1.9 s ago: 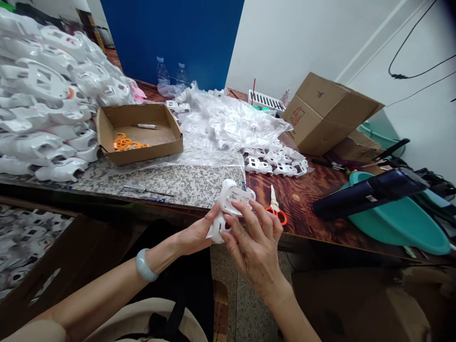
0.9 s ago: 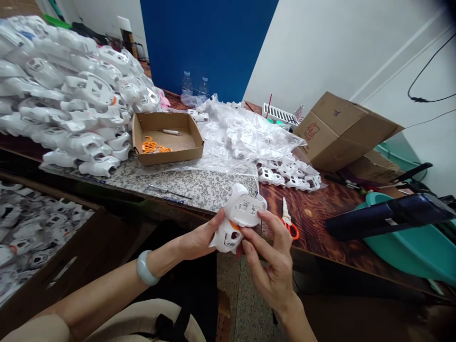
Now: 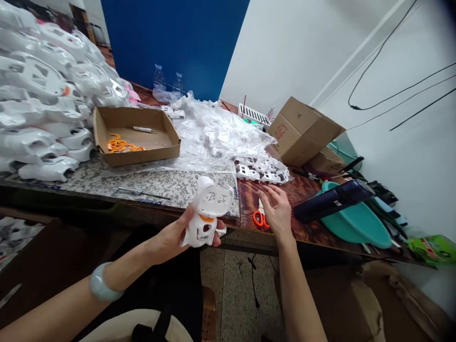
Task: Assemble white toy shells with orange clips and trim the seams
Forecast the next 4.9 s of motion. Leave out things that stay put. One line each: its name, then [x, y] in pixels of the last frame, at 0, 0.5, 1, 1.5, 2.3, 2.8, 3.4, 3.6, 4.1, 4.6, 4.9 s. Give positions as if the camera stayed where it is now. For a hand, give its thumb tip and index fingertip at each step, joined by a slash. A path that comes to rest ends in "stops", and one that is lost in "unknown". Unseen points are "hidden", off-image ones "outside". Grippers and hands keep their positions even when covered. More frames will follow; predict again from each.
white toy shell with orange clip: [208, 214] [205, 206] [207, 207] [209, 217] [211, 223] [212, 231] [210, 226] [207, 224] [209, 229] [208, 220] [209, 219]
orange-handled scissors with taped blades: [261, 213] [257, 208] [240, 233] [234, 245] [234, 254] [227, 261] [223, 255] [222, 255] [226, 259] [224, 247] [228, 249]
left hand: [192, 206]/[222, 218] [184, 190]/[219, 208] [188, 192]/[217, 218] [191, 202]/[215, 240] [198, 205]/[214, 247] [200, 215]/[211, 254] [198, 210]/[207, 248] [195, 206]/[208, 247] [197, 207]/[208, 252] [198, 203]/[210, 239] [197, 200]/[213, 241]
right hand: [258, 196]/[262, 190] [253, 205]/[256, 202] [230, 233]/[227, 222] [222, 243]/[224, 252] [222, 249]/[226, 262] [214, 253]/[203, 255] [211, 249]/[217, 248] [211, 247]/[210, 254] [212, 251]/[201, 264] [214, 239]/[217, 252] [219, 242]/[226, 261]

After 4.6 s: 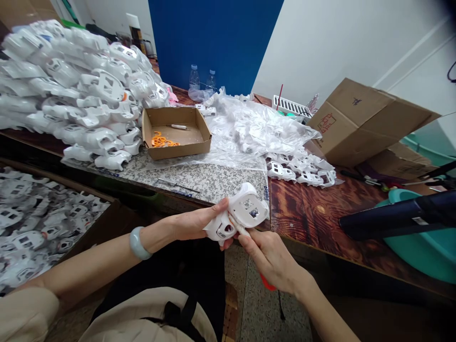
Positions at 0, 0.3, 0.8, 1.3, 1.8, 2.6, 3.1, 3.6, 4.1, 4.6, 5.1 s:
white toy shell with orange clip: [237, 216] [238, 215] [234, 218] [228, 209] [229, 212] [232, 218] [231, 218] [237, 225] [235, 222] [235, 228] [229, 214]
orange-handled scissors with taped blades: [252, 247] [256, 250] [249, 248] [254, 246] [258, 245] [250, 241] [249, 241] [250, 245] [250, 247] [248, 246] [269, 249]
left hand: [227, 196]/[238, 236] [226, 194]/[241, 238] [227, 202]/[236, 238] [220, 191]/[237, 225] [219, 194]/[238, 229] [222, 202]/[236, 240] [221, 201]/[233, 242] [226, 213]/[231, 253] [225, 207]/[236, 247] [226, 215]/[231, 255] [218, 198]/[239, 228]
right hand: [242, 237]/[244, 250] [247, 241]/[254, 262] [237, 237]/[240, 245] [247, 239]/[249, 257] [249, 244]/[239, 246] [244, 240]/[235, 237] [244, 243]/[235, 239] [236, 241]/[224, 244] [238, 243]/[227, 244] [239, 243]/[225, 243] [252, 245]/[253, 266]

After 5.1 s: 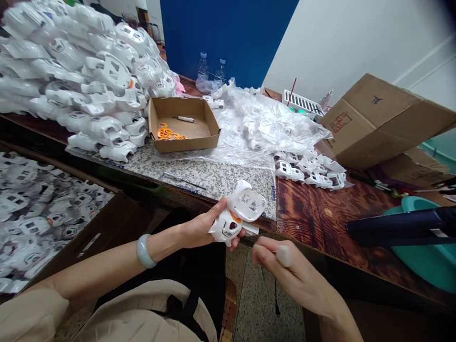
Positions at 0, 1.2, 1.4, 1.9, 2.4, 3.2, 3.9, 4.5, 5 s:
white toy shell with orange clip: [237, 214] [238, 231] [239, 231] [232, 212] [224, 211] [218, 215] [224, 215] [228, 214] [227, 209]
orange-handled scissors with taped blades: [281, 255] [271, 286] [269, 289] [360, 236] [309, 262] [282, 265] [221, 285] [287, 242] [253, 230]
left hand: [226, 197]/[247, 229] [232, 211]/[239, 256] [233, 213]/[236, 257] [219, 195]/[245, 225] [211, 199]/[240, 218] [201, 191]/[232, 232] unknown
right hand: [262, 249]/[262, 270] [275, 329]/[258, 317] [259, 310]/[249, 304] [384, 218]/[344, 243] [319, 243]/[290, 271] [286, 263]/[266, 283] [194, 322]/[220, 304] [265, 226]/[272, 251] [250, 229]/[253, 236]

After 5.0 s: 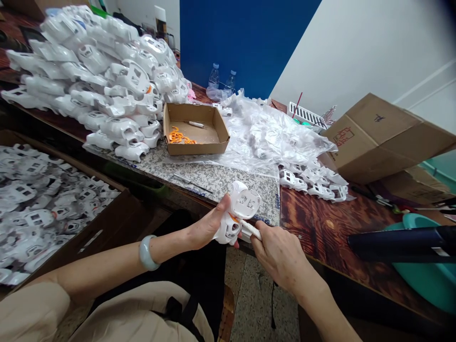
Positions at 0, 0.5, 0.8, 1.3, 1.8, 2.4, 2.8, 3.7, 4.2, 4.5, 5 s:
white toy shell with orange clip: [236, 214] [236, 226] [236, 226] [239, 222] [237, 239] [228, 218] [214, 208] [218, 210] [215, 208] [211, 203] [213, 206]
orange-handled scissors with taped blades: [259, 236] [252, 245] [252, 245] [249, 242] [259, 274] [262, 245] [295, 211] [293, 219] stops
left hand: [228, 194]/[247, 225] [237, 209]/[238, 243] [236, 206]/[239, 242] [239, 208]/[237, 242] [245, 252]/[234, 259] [232, 208]/[236, 230] [200, 187]/[232, 211] [203, 189]/[240, 205] [199, 188]/[239, 208] [191, 181]/[235, 195] [194, 182]/[234, 209]
right hand: [256, 235]/[259, 243] [254, 253]/[252, 258] [250, 247]/[247, 252] [248, 244]/[249, 253] [242, 267]/[240, 278] [254, 242]/[257, 256] [287, 203]/[288, 207] [226, 219]/[223, 216] [224, 219]/[223, 216] [223, 224]/[220, 212] [223, 228]/[216, 217]

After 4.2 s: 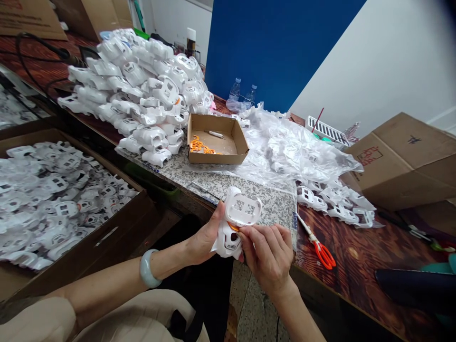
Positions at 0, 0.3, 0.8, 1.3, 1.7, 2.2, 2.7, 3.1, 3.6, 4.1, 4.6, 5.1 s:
white toy shell with orange clip: [235, 222] [232, 217] [235, 220] [226, 216] [222, 210] [219, 212] [222, 214] [225, 218] [221, 213] [226, 218] [229, 218] [236, 217]
left hand: [221, 200]/[258, 224] [215, 193]/[256, 210] [219, 195]/[256, 226] [212, 192]/[244, 228] [208, 186]/[238, 218] [208, 189]/[243, 214] [207, 189]/[238, 224] [211, 194]/[238, 229] [209, 194]/[235, 226] [212, 192]/[240, 226] [215, 194]/[245, 228] [225, 194]/[251, 222]
right hand: [244, 235]/[243, 232] [243, 241]/[241, 228] [242, 245]/[237, 232] [235, 237]/[226, 228] [228, 235]/[220, 219] [224, 237]/[216, 218] [228, 240]/[220, 220] [234, 242]/[224, 226] [226, 246]/[217, 222] [270, 230]/[270, 207] [310, 239]/[315, 239] [317, 229]/[312, 228]

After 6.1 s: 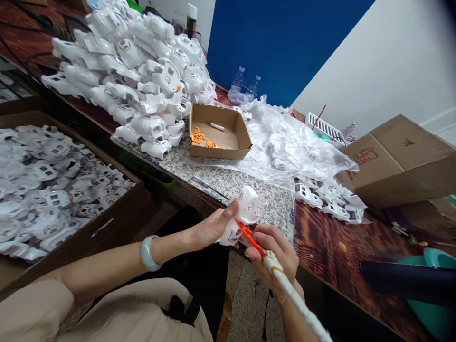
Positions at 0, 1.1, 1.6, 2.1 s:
white toy shell with orange clip: [241, 216] [241, 223] [243, 229] [235, 229]
orange-handled scissors with taped blades: [271, 262] [286, 268] [259, 272] [247, 256]
left hand: [236, 200]/[250, 230] [231, 205]/[245, 239] [237, 219]/[236, 245] [230, 220]/[225, 250]
right hand: [249, 251]/[249, 243] [260, 250]/[258, 252] [240, 254]/[240, 256] [231, 240]/[229, 247]

